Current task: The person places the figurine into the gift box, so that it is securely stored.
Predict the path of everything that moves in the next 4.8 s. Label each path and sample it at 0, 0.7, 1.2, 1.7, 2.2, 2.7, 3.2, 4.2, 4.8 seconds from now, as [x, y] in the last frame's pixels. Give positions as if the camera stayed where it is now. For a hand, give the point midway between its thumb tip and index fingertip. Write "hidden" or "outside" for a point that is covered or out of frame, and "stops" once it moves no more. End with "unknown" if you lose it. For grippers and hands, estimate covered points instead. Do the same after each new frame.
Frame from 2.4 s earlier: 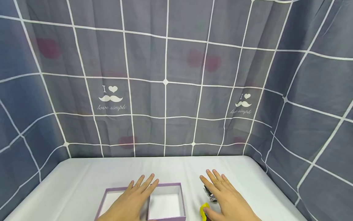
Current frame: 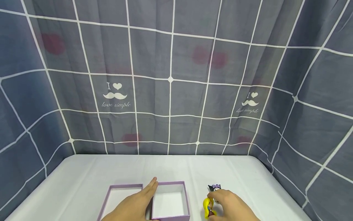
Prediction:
yellow-haired princess figurine: [208, 207] [200, 193] [184, 191] [174, 198] [166, 202] [163, 206] [160, 209] stops
right hand: [208, 212] [198, 196] [183, 194] [171, 200] [163, 205] [160, 210] [159, 214] stops

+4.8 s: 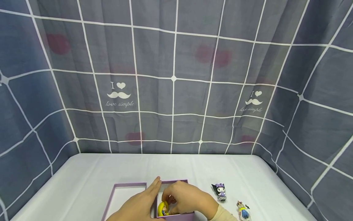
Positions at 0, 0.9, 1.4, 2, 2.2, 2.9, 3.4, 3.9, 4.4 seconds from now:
right hand: [164, 213] [168, 202] [187, 182] [208, 179] [212, 183] [216, 194] [220, 196] [220, 199] [219, 195]

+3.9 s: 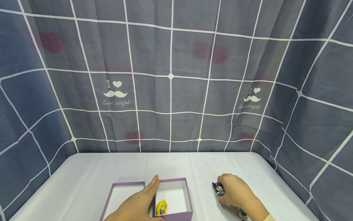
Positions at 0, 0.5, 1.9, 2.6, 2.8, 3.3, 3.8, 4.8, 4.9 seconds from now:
black and purple Kuromi figurine: [219, 189] [216, 187] [179, 189] [170, 194] stops
right hand: [219, 196] [217, 193] [177, 194] [167, 199] [166, 201] [166, 203] [167, 201] [189, 197] [192, 197]

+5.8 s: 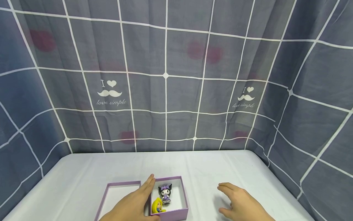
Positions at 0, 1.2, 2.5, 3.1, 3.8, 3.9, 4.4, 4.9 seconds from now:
small blue and yellow figurine: hidden [238, 205] [215, 190] [192, 184] [177, 192] [177, 192] [176, 197] [176, 200]
right hand: [218, 201] [238, 210] [214, 196] [191, 191] [175, 196] [174, 197] [173, 203] [173, 207]

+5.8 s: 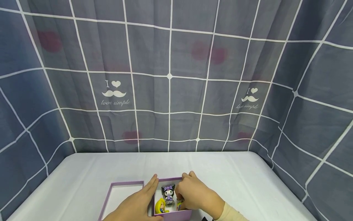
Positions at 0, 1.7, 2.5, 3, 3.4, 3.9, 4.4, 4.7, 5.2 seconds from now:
purple gift box lid: [122, 198] [123, 202] [127, 178] [146, 167] [159, 165] [171, 168] [170, 172] [169, 175] [171, 181]
left hand: [159, 200] [115, 191] [106, 174] [126, 163] [139, 162] [151, 168] [149, 174] [149, 179] [153, 202]
right hand: [179, 211] [129, 209] [136, 191] [160, 176] [176, 172] [186, 174] [188, 175] [186, 177] [187, 191]

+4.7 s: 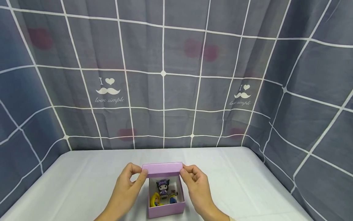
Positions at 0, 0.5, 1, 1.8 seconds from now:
purple gift box lid: [162, 169] [165, 176] [166, 185] [166, 187]
left hand: [143, 174] [147, 196] [147, 206] [148, 212]
right hand: [179, 172] [180, 184] [180, 197] [182, 203]

